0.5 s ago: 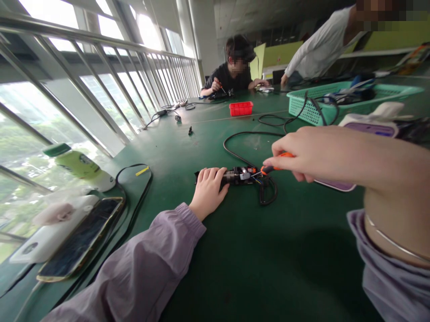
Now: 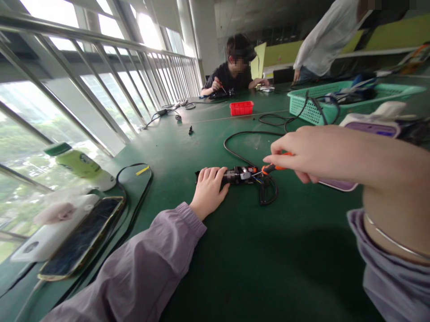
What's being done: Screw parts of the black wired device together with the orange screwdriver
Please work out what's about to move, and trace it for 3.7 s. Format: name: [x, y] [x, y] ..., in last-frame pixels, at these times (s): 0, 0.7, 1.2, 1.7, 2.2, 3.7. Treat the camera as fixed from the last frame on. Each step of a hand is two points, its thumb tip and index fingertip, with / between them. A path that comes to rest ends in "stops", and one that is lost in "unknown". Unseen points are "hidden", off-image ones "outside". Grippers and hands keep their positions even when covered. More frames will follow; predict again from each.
right hand: [269, 163]/[288, 172] [265, 163]/[271, 165] [270, 159]/[269, 160] [271, 156]/[279, 163] [273, 163]/[280, 172] [272, 162]/[276, 163]

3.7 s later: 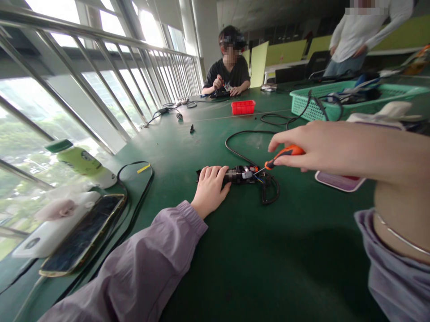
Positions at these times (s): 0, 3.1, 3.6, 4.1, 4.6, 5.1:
right hand: [276, 161]/[279, 163] [282, 163]/[277, 163] [287, 163]/[286, 166] [283, 168]/[270, 172] [284, 162]/[279, 162] unknown

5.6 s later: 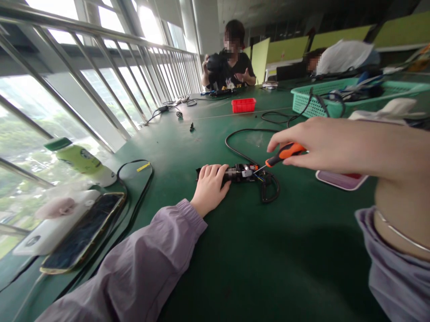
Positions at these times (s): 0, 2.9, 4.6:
right hand: [282, 161]/[279, 162] [275, 163]/[272, 161] [270, 156]/[273, 159]

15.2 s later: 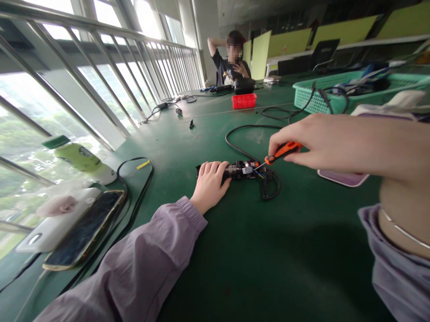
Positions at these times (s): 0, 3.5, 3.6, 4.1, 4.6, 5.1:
orange and black screwdriver: [275, 156] [269, 159] [267, 158] [294, 181] stops
right hand: [282, 158]/[287, 164] [262, 160]/[272, 165] [257, 160]/[265, 162] [296, 176]/[292, 175] [303, 176]/[301, 177] [300, 181]/[307, 174]

